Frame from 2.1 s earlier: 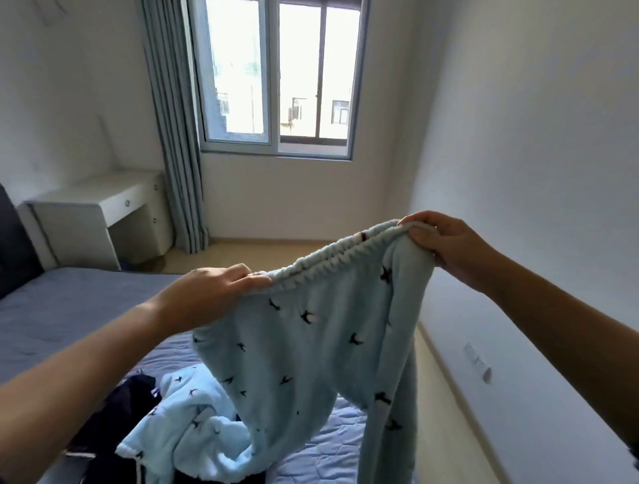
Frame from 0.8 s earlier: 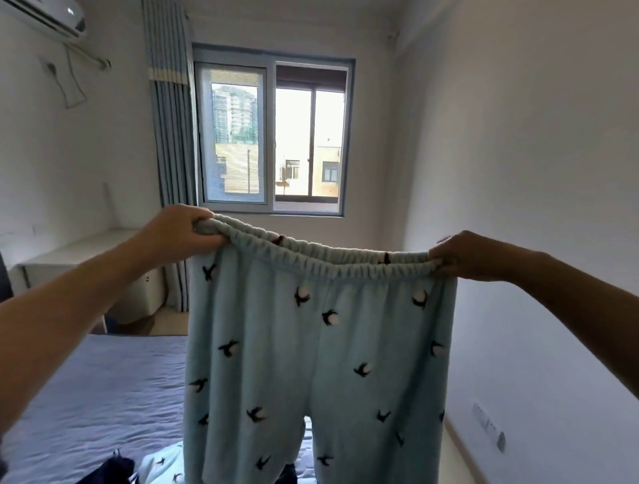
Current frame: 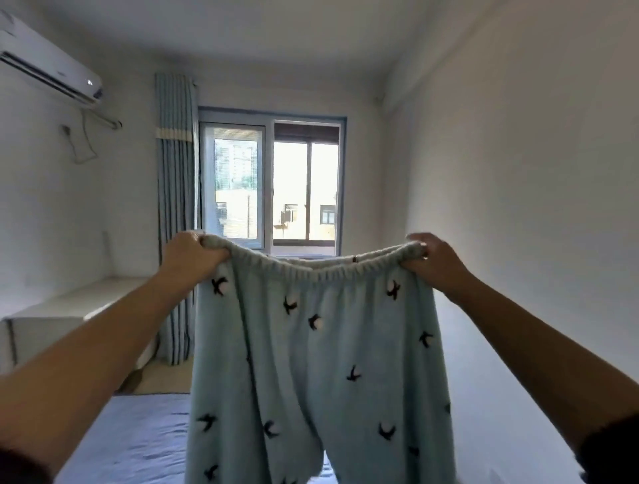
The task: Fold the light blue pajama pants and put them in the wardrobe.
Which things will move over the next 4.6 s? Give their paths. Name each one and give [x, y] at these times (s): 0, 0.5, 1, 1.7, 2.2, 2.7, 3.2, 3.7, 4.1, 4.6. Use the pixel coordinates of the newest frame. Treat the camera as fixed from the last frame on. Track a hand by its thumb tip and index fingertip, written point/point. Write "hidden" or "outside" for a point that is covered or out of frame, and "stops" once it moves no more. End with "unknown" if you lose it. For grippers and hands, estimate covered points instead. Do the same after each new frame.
light blue patterned pajama pants: [319, 364] [320, 399] [308, 435] [312, 458] outside outside outside outside outside [287, 482]
left hand: [231, 252]/[222, 247] [206, 302]/[215, 310] [288, 310]/[296, 311] [304, 367]/[306, 361] [291, 447]/[286, 442] [307, 463]/[287, 459] [272, 420]/[264, 419] [224, 432]/[231, 422] [188, 466]/[196, 459] [220, 360]/[206, 346]
right hand: [399, 261]/[401, 244] [429, 310]/[426, 305] [347, 321]/[332, 314] [346, 364]/[343, 352] [353, 392]/[352, 377] [379, 388]/[379, 379] [370, 402]/[374, 391] [360, 443]/[322, 434] [389, 448]/[390, 447] [369, 361]/[377, 362]

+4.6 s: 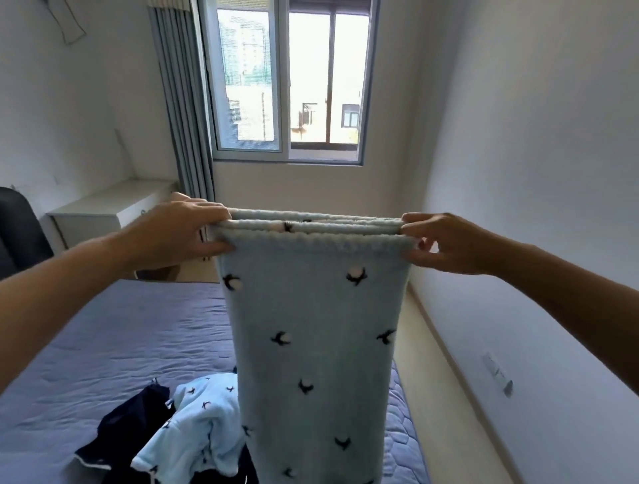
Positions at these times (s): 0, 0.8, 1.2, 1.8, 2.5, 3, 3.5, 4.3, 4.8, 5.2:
light blue patterned pajama pants: [312, 349] [330, 370] [317, 399] [308, 400] [354, 345] [383, 192] [396, 203] outside outside [363, 429]
left hand: [241, 243]/[227, 230] [271, 310]/[278, 296] [260, 342]/[267, 326] [259, 323]/[243, 304] [327, 288]/[320, 275] [349, 72]/[353, 56] [362, 177]/[361, 164] outside outside [344, 388]/[341, 392]
right hand: [398, 252]/[405, 253] [399, 303]/[406, 299] [388, 325]/[400, 321] [389, 328]/[401, 327] [406, 296]/[388, 273] [435, 68]/[439, 56] [433, 183]/[437, 174] outside outside [385, 394]/[380, 392]

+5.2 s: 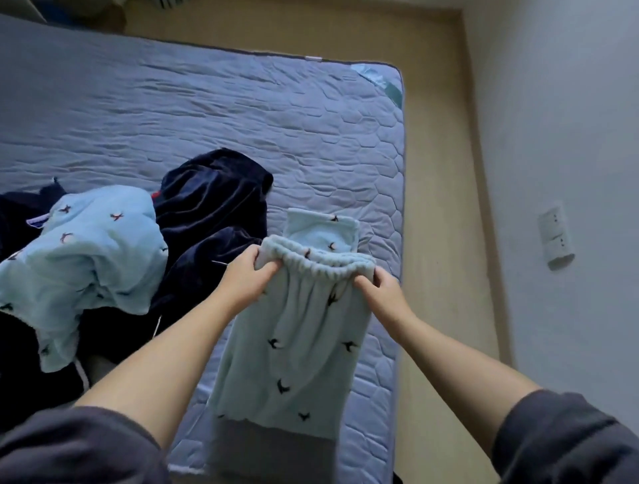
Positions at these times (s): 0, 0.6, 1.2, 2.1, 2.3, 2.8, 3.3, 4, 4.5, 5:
light blue patterned pajama pants: [298, 329] [300, 307] [303, 323] [299, 326] [301, 322] [300, 324] [310, 295] [305, 282] [308, 285] [302, 312]
left hand: [280, 260]/[273, 264] [282, 282]/[271, 286] [262, 369]/[256, 377] [230, 369]/[255, 354] [242, 368]/[268, 372] [234, 378]/[266, 368] [256, 292]/[262, 294] [296, 276]/[290, 252] [278, 276]/[256, 280] [260, 310]/[269, 319]
right hand: [356, 277]/[350, 271] [339, 295]/[342, 300] [331, 386]/[332, 386] [344, 390]/[326, 372] [334, 386]/[315, 376] [332, 376]/[319, 368] [356, 309]/[355, 309] [318, 279]/[327, 254] [331, 278]/[337, 277] [339, 310]/[330, 311]

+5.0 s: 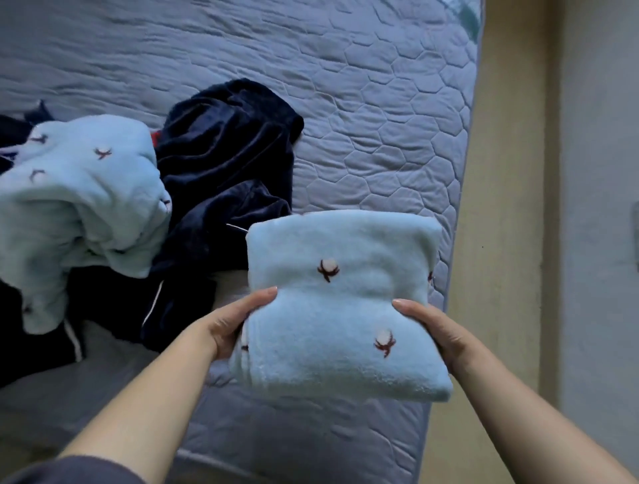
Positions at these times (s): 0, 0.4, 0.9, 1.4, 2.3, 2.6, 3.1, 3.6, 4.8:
light blue patterned pajama pants: [339, 304] outside hidden hidden hidden hidden hidden hidden hidden
left hand: [286, 299]/[293, 306] outside unknown
right hand: [390, 309]/[375, 305] outside/[398, 438] unknown

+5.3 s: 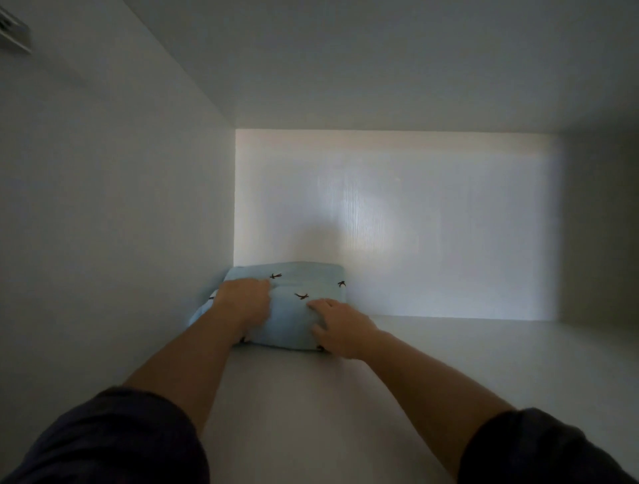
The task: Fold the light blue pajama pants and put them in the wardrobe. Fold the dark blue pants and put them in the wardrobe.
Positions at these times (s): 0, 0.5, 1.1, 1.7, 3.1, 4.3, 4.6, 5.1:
light blue patterned pajama pants: [285, 304] [289, 329] [286, 331] [281, 314] hidden hidden hidden hidden
left hand: [268, 296]/[266, 285] [275, 284]/[270, 284] [272, 285]/[265, 286] [287, 294]/[280, 285] unknown
right hand: [312, 324]/[309, 303] [311, 283]/[315, 295] [313, 298]/[321, 304] [301, 345]/[301, 299] unknown

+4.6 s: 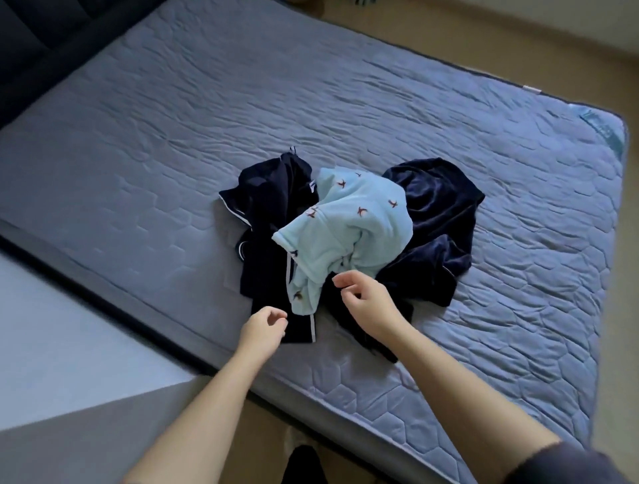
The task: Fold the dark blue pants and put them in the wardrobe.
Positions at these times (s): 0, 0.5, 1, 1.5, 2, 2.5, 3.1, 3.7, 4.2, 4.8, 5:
dark blue pants with white-striped cuffs: [280, 208] [283, 212] [280, 219] [270, 272] [292, 248] [346, 258] [458, 404] [613, 394] outside outside outside
left hand: [283, 321]/[289, 319] [270, 215]/[248, 200] [246, 200]/[250, 207] [288, 255]/[293, 264] [257, 252]/[259, 257] [330, 215]/[346, 191] outside outside unknown
right hand: [348, 292]/[332, 283] [336, 248]/[322, 226] [330, 248]/[332, 238] [291, 236]/[283, 254] [311, 199]/[298, 188] [403, 307]/[383, 300] outside outside unknown

